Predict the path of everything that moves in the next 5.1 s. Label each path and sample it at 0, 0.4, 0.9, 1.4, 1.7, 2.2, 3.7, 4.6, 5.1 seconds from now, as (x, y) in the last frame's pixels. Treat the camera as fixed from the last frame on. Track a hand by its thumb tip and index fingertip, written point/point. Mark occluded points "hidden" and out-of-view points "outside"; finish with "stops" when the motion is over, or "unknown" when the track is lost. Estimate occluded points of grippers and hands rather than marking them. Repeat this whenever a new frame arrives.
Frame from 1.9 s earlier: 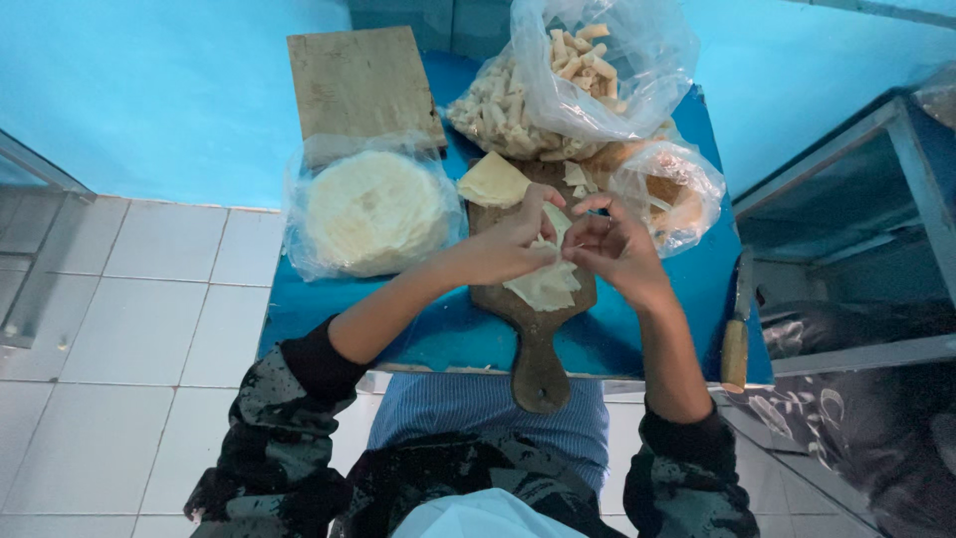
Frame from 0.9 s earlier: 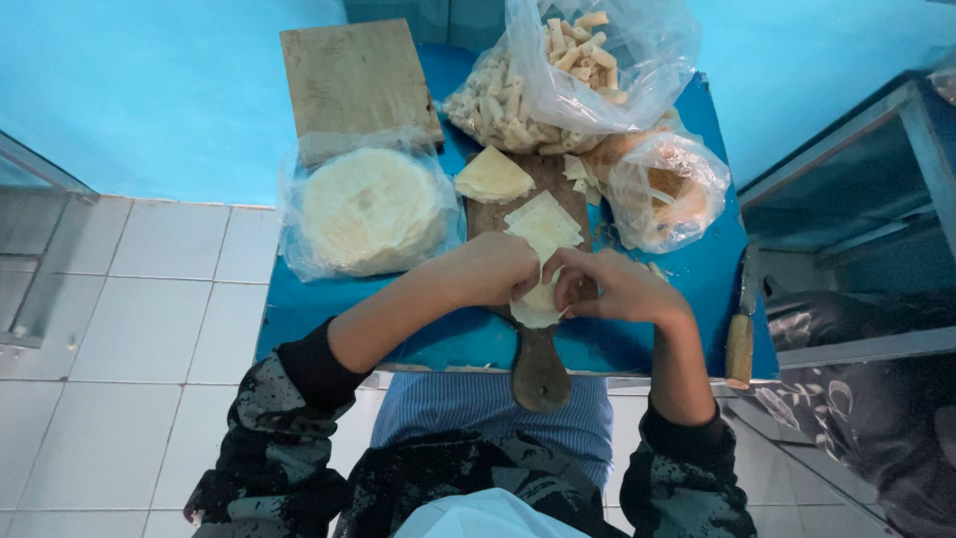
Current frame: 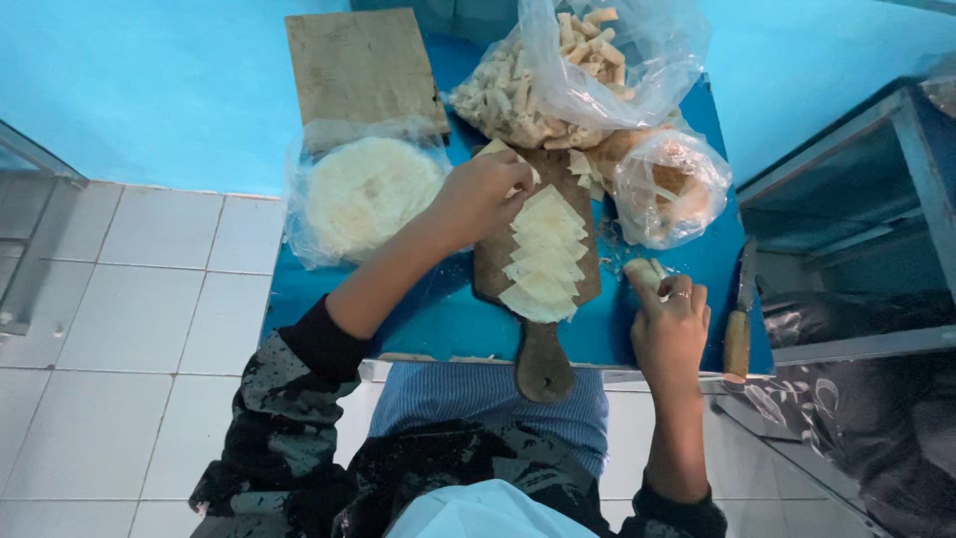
left hand: (523, 197)/(524, 192) (531, 266)/(535, 225) (530, 285)/(536, 235) (530, 283)/(541, 219) (530, 283)/(539, 218) (531, 284)/(542, 217) (531, 284)/(536, 221) (529, 281)/(535, 218) (531, 281)/(541, 213)
right hand: (652, 311)/(631, 272) (596, 315)/(568, 277) (588, 289)/(559, 251) (589, 274)/(555, 239) (593, 265)/(567, 232) (594, 255)/(557, 216) (588, 219)/(567, 191) (686, 197)/(706, 182) (666, 194)/(690, 170)

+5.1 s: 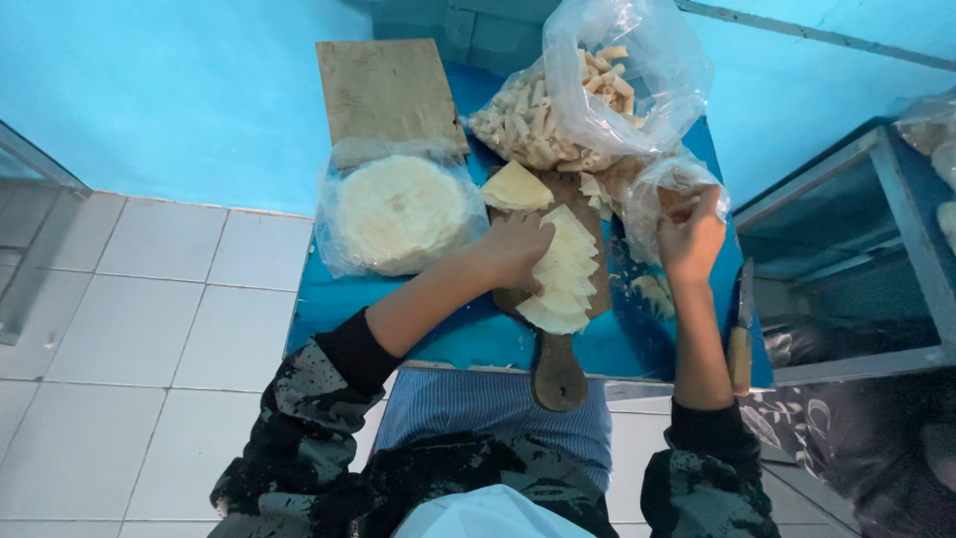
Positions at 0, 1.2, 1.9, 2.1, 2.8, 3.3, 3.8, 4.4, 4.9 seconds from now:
small plastic spoon: hidden (684, 203) (695, 210) (695, 215) (587, 309) (567, 315) (689, 259) (669, 220) (669, 220)
left hand: (537, 296)/(546, 232) (538, 296)/(545, 235) (539, 296)/(549, 235) (537, 293)/(547, 235) (521, 321)/(511, 293) (514, 312)/(520, 301) (535, 316)/(534, 308) (535, 321)/(537, 301) (539, 327)/(545, 311)
right hand: (665, 217)/(687, 195) (668, 203)/(699, 192) (691, 207)/(728, 205) (727, 218)/(768, 220) (627, 320)/(661, 319) (595, 351)/(609, 365) (712, 279)/(734, 295) (557, 334)/(597, 308) (554, 330)/(577, 313)

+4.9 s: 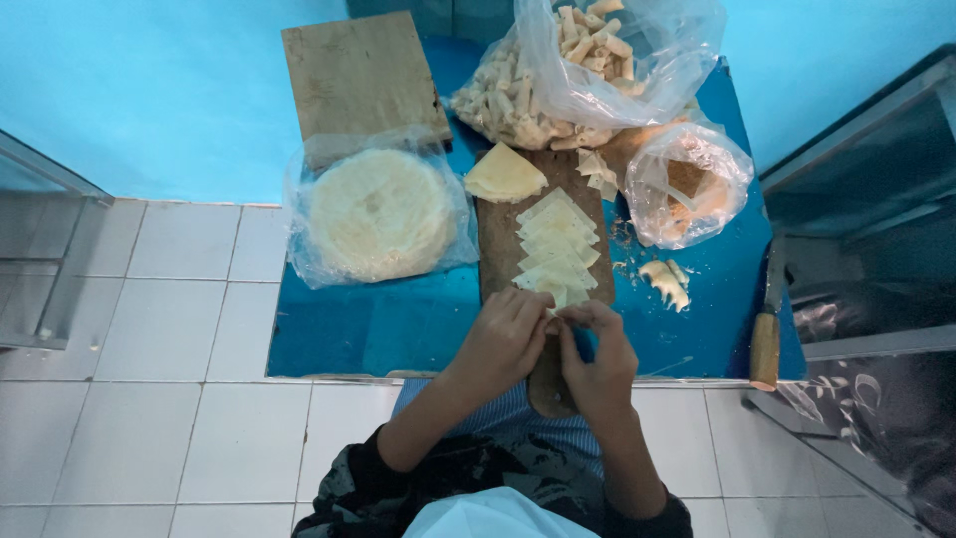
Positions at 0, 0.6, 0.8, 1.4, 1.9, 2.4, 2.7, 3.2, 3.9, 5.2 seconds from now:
left hand: (543, 322)/(549, 305) (547, 340)/(544, 319) (540, 331)/(545, 318) (540, 321)/(543, 314) (542, 333)/(546, 323) (539, 317)/(543, 309) (544, 314)/(540, 305) (538, 314)/(540, 307) (546, 300)/(542, 261) (537, 286)/(523, 267)
right hand: (561, 322)/(584, 304) (565, 322)/(579, 300) (563, 332)/(577, 308) (562, 329)/(569, 305) (560, 323)/(580, 294) (566, 319)/(575, 289) (557, 325)/(564, 306) (564, 320)/(568, 301) (572, 289)/(592, 253) (682, 189)/(698, 174)

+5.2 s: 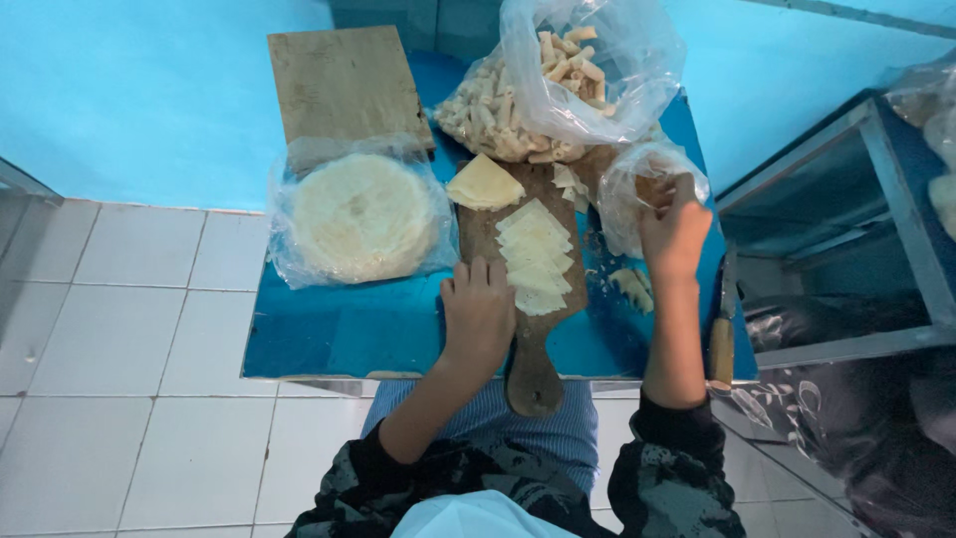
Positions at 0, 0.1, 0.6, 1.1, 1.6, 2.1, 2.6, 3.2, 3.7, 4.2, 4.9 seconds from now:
small plastic spoon: hidden hidden (646, 180) (661, 194) (612, 263) (549, 303) (667, 196) (671, 203) (584, 291) (640, 268) hidden
left hand: (513, 294)/(500, 275) (513, 295)/(500, 278) (515, 288)/(507, 269) (511, 290)/(505, 269) (512, 294)/(507, 269) (514, 289)/(507, 268) (516, 294)/(514, 268) (520, 297)/(516, 270) (515, 297)/(514, 269) (520, 294)/(521, 274) (526, 302)/(531, 290)
right hand: (647, 205)/(662, 192) (644, 197)/(658, 180) (632, 188)/(660, 174) (695, 195)/(730, 192) (660, 268)/(698, 267) (584, 338)/(600, 356) (684, 198)/(715, 186) (716, 213)/(752, 210) (625, 314)/(657, 323) (668, 301)/(688, 310) (556, 302)/(585, 261)

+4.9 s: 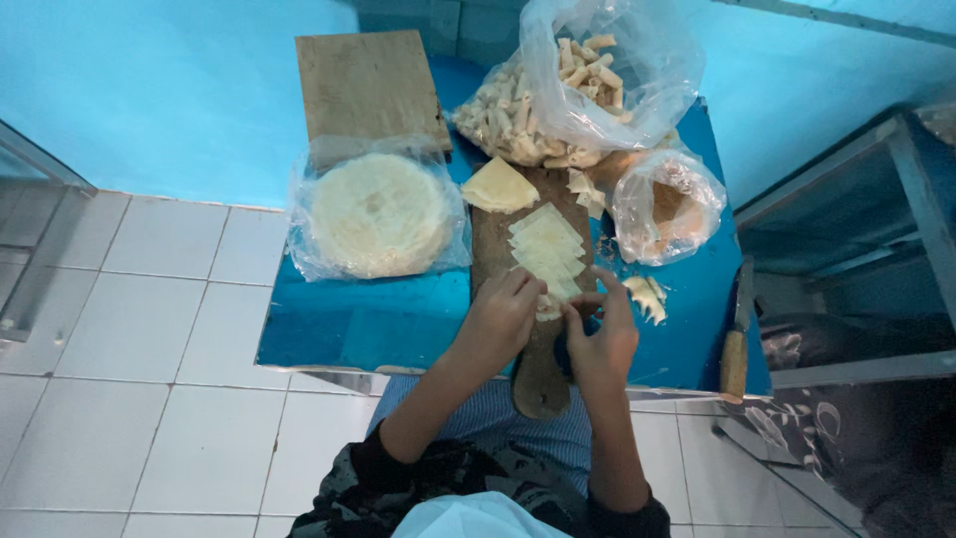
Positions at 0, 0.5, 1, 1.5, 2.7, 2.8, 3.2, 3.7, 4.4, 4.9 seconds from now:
triangular spring roll wrapper: (548, 308) (549, 307) (547, 306) (546, 305) (541, 305) (539, 306) (540, 301) (546, 300) (542, 290) (536, 281)
left hand: (536, 305)/(541, 293) (537, 305)/(539, 298) (537, 302)/(539, 291) (539, 304)/(537, 298) (526, 305)/(525, 301) (527, 308)/(526, 303) (528, 317)/(527, 311) (525, 305)/(528, 302) (526, 302)/(525, 297) (522, 285)/(526, 267)
right hand: (565, 307)/(596, 267) (568, 304)/(596, 262) (555, 299)/(585, 259) (549, 316)/(574, 275) (550, 312)/(561, 272) (549, 314)/(557, 281) (545, 318)/(552, 285) (555, 305)/(552, 268) (549, 307)/(547, 278) (547, 295)/(546, 257)

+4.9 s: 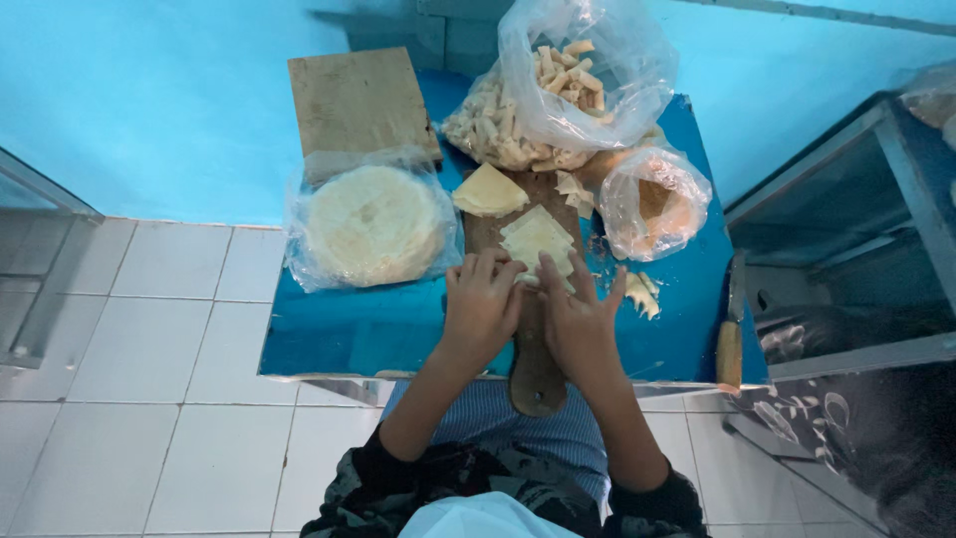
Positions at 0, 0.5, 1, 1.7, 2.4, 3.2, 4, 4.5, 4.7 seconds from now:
small plastic spoon: hidden hidden hidden hidden (653, 198) (652, 194) (686, 217) (576, 279) (574, 277)
triangular spring roll wrapper: (532, 282) (545, 283) (727, 287) hidden hidden hidden hidden hidden hidden
left hand: (519, 288)/(522, 270) (536, 292)/(525, 255) (529, 281)/(506, 239) (526, 287)/(508, 245) (519, 286)/(505, 260) (518, 275)/(509, 248) (517, 265)/(514, 251) (533, 263)/(524, 246) (533, 262)/(525, 245)
right hand: (545, 297)/(542, 259) (553, 290)/(575, 248) (710, 290)/(792, 312) (651, 210)/(660, 184) (676, 194)/(711, 185) (673, 191)/(709, 184) (727, 223)/(769, 224) (614, 285)/(647, 279) (612, 292)/(642, 289)

